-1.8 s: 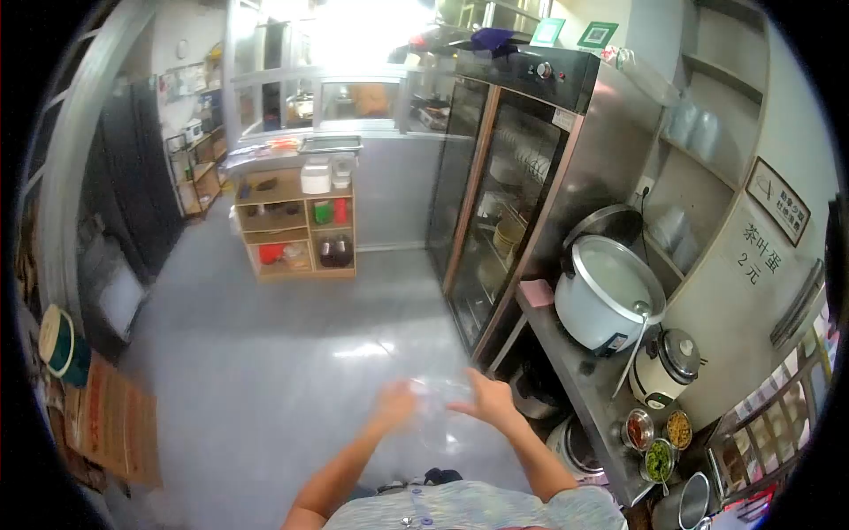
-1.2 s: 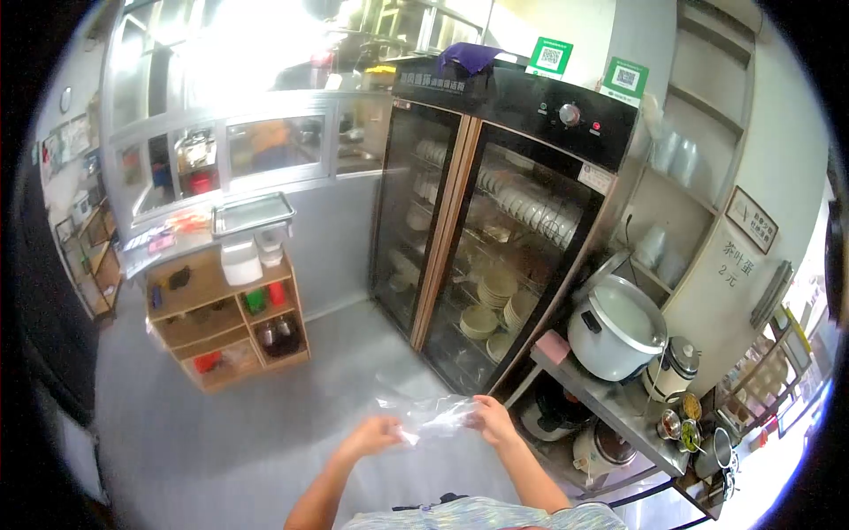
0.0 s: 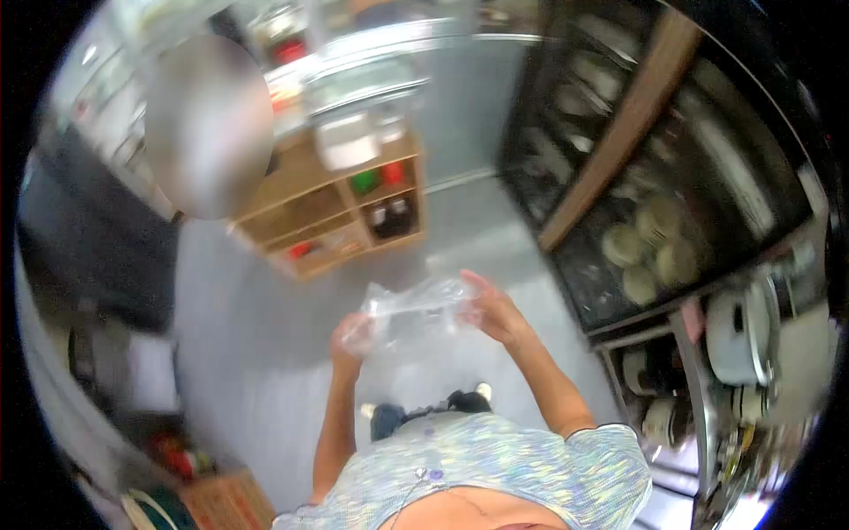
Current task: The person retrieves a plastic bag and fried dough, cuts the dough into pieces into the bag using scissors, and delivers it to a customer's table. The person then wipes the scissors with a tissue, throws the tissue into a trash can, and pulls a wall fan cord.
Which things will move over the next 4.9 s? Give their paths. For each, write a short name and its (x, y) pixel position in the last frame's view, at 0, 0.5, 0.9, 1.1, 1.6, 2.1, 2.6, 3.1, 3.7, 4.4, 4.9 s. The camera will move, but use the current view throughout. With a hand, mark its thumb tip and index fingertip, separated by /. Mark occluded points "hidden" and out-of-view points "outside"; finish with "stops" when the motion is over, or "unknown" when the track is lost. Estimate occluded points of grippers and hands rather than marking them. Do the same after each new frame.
large clear plastic bag: (414, 318) (270, 293) (256, 240) (249, 256) (309, 300) (524, 284) (620, 209) (643, 193) (632, 206) (635, 215) (661, 277)
black-handled scissors: hidden hidden hidden hidden hidden hidden hidden hidden hidden (747, 110) (700, 247)
left hand: (370, 327)/(366, 321) (244, 285)/(245, 284) (227, 238)/(229, 243) (225, 231)/(229, 233) (309, 256)/(317, 259) (525, 235)/(531, 236) (616, 182)/(616, 186) (635, 165)/(634, 171) (622, 178)/(620, 183) (656, 190)/(654, 173) (678, 253)/(679, 236)
right hand: (470, 298)/(461, 275) (301, 305)/(306, 269) (295, 227)/(307, 215) (289, 261)/(299, 250) (596, 273)/(620, 273) unknown

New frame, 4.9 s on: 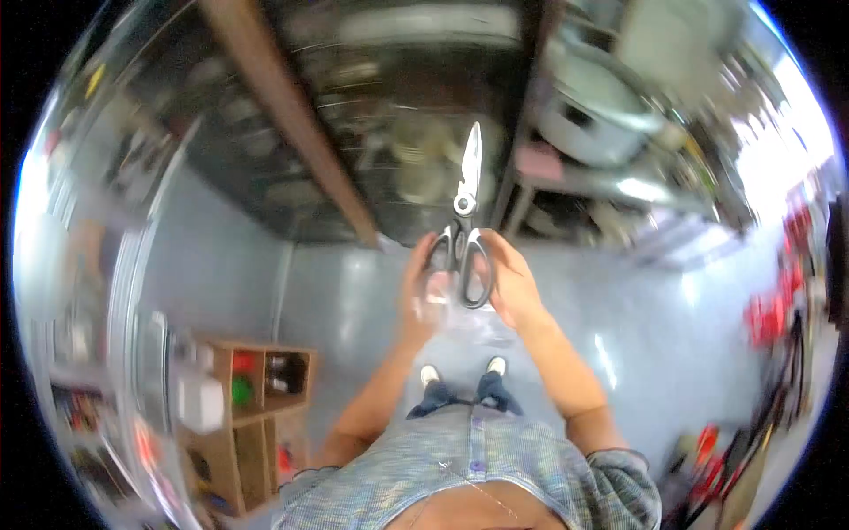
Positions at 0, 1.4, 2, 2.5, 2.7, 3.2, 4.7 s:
large clear plastic bag: (458, 322) (743, 453) (784, 412) (790, 416) (795, 419) hidden hidden
black-handled scissors: (464, 212) (748, 466) (792, 398) (792, 429) hidden hidden hidden
left hand: (446, 272)/(429, 236) (743, 453)/(740, 456) (785, 394)/(784, 395) (798, 403)/(796, 404) (802, 400)/(800, 402) unknown
right hand: (477, 254)/(469, 234) (750, 457)/(746, 458) (791, 394)/(789, 394) (792, 424)/(791, 422) unknown

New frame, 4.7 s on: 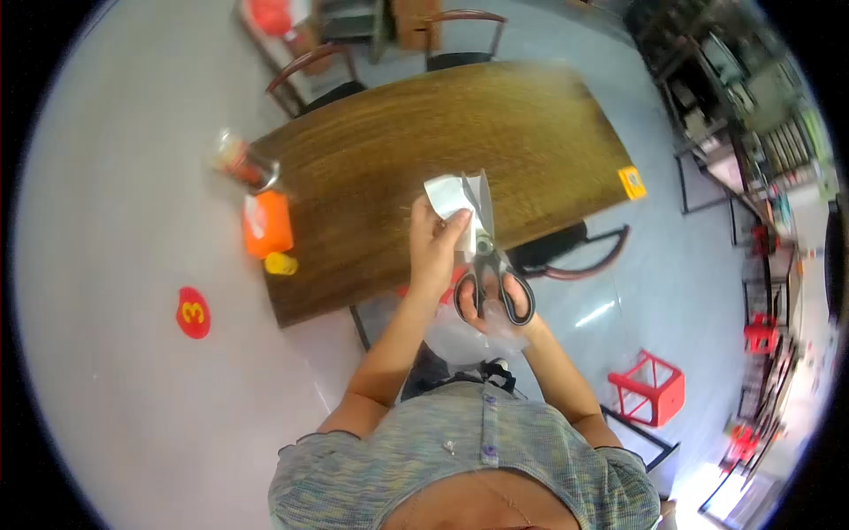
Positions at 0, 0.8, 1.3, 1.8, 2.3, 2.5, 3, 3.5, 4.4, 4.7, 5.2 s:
large clear plastic bag: (471, 334) (701, 374) (753, 287) (766, 214) (736, 161) (729, 152) (675, 125) (658, 53) outside outside outside
black-handled scissors: (486, 249) (720, 338) (749, 243) (747, 174) (721, 129) (715, 122) (675, 105) (659, 39) outside outside outside
white tissue: (454, 203) (726, 295) (761, 225) (746, 155) (675, 111) (662, 119) (574, 172) (582, 136) hidden hidden hidden
left hand: (461, 211)/(449, 187) (728, 293)/(728, 290) (764, 226)/(761, 223) (749, 154)/(745, 153) (673, 102)/(671, 108) (658, 110)/(659, 116) (571, 169)/(567, 171) (590, 130)/(586, 130) outside outside outside
right hand: (510, 267)/(475, 286) (722, 360)/(700, 360) (745, 248)/(747, 253) (746, 185)/(751, 185) (724, 139)/(725, 137) (718, 132)/(718, 129) (678, 109)/(675, 112) (660, 41)/(659, 46) outside outside outside

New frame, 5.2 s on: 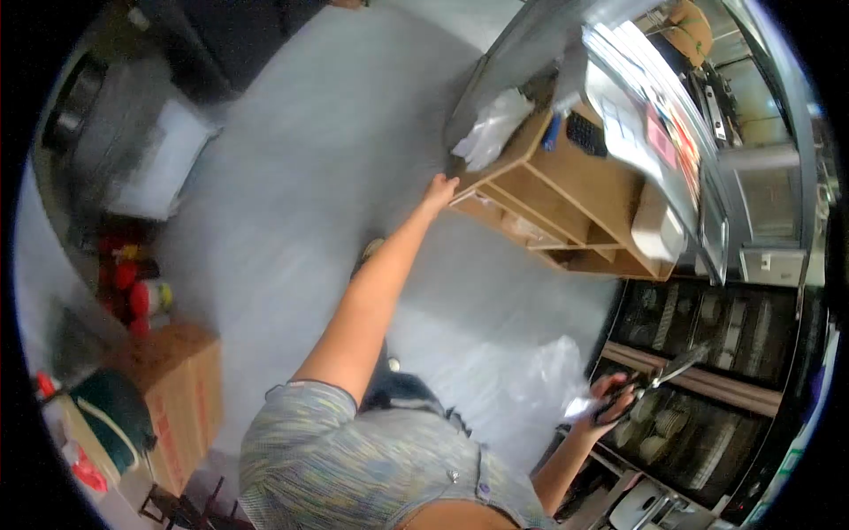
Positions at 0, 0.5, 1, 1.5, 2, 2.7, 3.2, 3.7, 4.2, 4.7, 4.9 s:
large clear plastic bag: (547, 382) (523, 220) (533, 235) (521, 249) (514, 260) (480, 217) (471, 206) (471, 204) (474, 218) (475, 226) (479, 228)
black-handled scissors: (650, 380) (636, 207) (641, 243) (637, 280) (614, 275) (600, 207) (590, 193) (583, 193) (586, 207) (587, 228) (586, 232)
crumpled clear plastic bag: hidden hidden hidden (507, 84) (540, 91) stops
left hand: (457, 182)/(450, 183) (494, 96)/(489, 90) (527, 97)/(515, 104) (489, 68)/(489, 69) (533, 83)/(537, 76) (522, 85)/(511, 77) (498, 131)/(494, 128) (477, 127)/(474, 124) (486, 126)/(472, 128) (483, 115)/(481, 122) (480, 109)/(476, 116)
right hand: (629, 395)/(620, 378) (623, 213)/(606, 222) (625, 245)/(609, 257) (622, 283)/(601, 284) (601, 275)/(583, 281) (588, 213)/(573, 220) (580, 195)/(568, 205) (576, 191)/(569, 205) (575, 206)/(567, 221) (577, 224)/(571, 240) (576, 229)/(569, 243)

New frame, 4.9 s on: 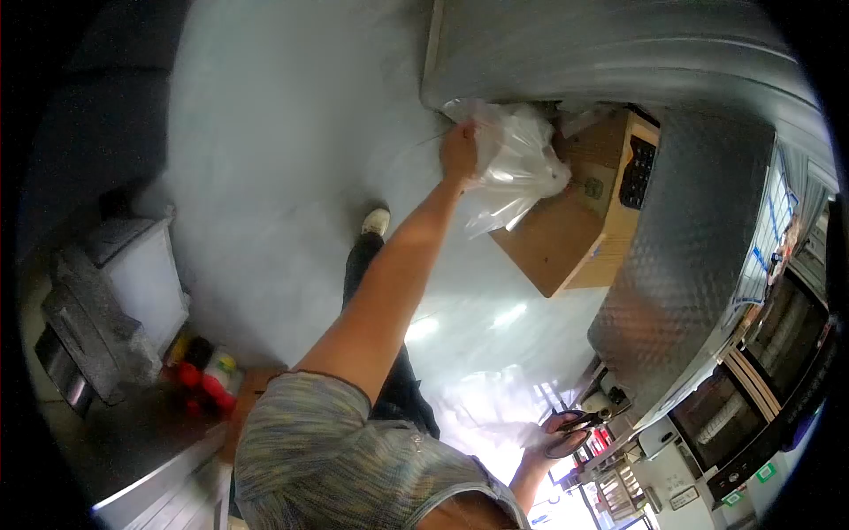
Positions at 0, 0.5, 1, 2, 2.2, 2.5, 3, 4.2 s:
large clear plastic bag: (488, 408) (521, 418) (522, 482) (505, 515) (511, 512) (524, 509) (535, 508) (596, 479)
black-handled scissors: (597, 419) (601, 436) (541, 488) (498, 528) (513, 519) (525, 515) (537, 513) (603, 483)
small clear plastic bag: (483, 135) (416, 165) (554, 468) (513, 515) (525, 510) (535, 504) (542, 508) (608, 478)
left hand: (474, 126)/(470, 130) (392, 195)/(386, 192) (545, 476)/(549, 474) (519, 513)/(516, 510) (531, 510)/(529, 508) (537, 505)/(539, 503) (542, 510)/(541, 508) (609, 478)/(610, 477)
right hand: (581, 434)/(579, 417) (585, 451)/(578, 435) (541, 483)/(538, 482) (502, 522)/(501, 523) (515, 515)/(514, 516) (527, 511)/(525, 512) (539, 509)/(538, 510) (601, 480)/(601, 480)

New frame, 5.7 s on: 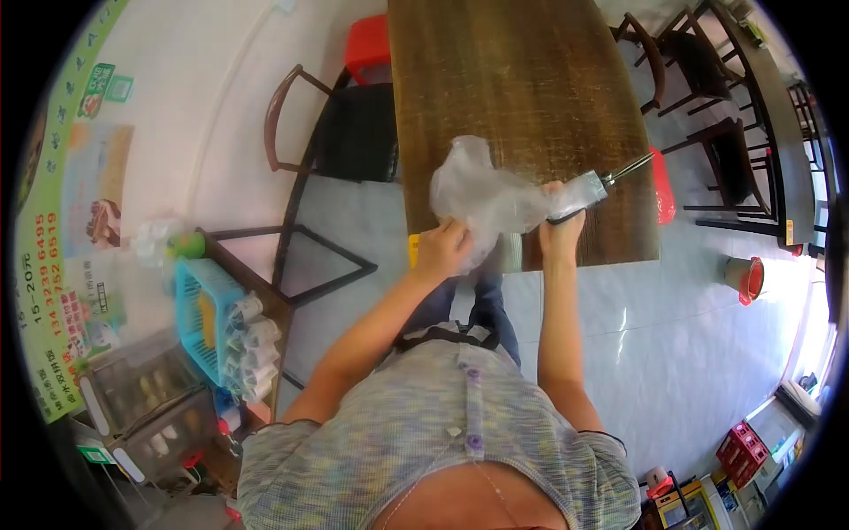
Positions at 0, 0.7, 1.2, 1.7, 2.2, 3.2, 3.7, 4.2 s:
large clear plastic bag: (497, 196) (490, 173) (500, 171) (510, 194) (506, 193) (506, 194) (496, 211) (496, 211)
black-handled scissors: (604, 182) (546, 150) (493, 191) (544, 152) (548, 193) (555, 173) (552, 186) (302, 263)
small clear plastic bag: (458, 232) (410, 175) (415, 212) (426, 240) (433, 227) (419, 202) (371, 272) (196, 429)
left hand: (472, 235)/(466, 232) (461, 190)/(459, 177) (481, 211)/(482, 193) (479, 236)/(477, 194) (467, 199)/(452, 158) (483, 199)/(481, 152) (374, 268)/(364, 264) (195, 438)/(197, 431)
right hand: (557, 190)/(557, 190) (516, 187)/(525, 177) (480, 223)/(488, 201) (547, 183)/(559, 161) (545, 221)/(553, 213) (554, 202)/(557, 192) (541, 218)/(547, 214) (316, 301)/(323, 280)

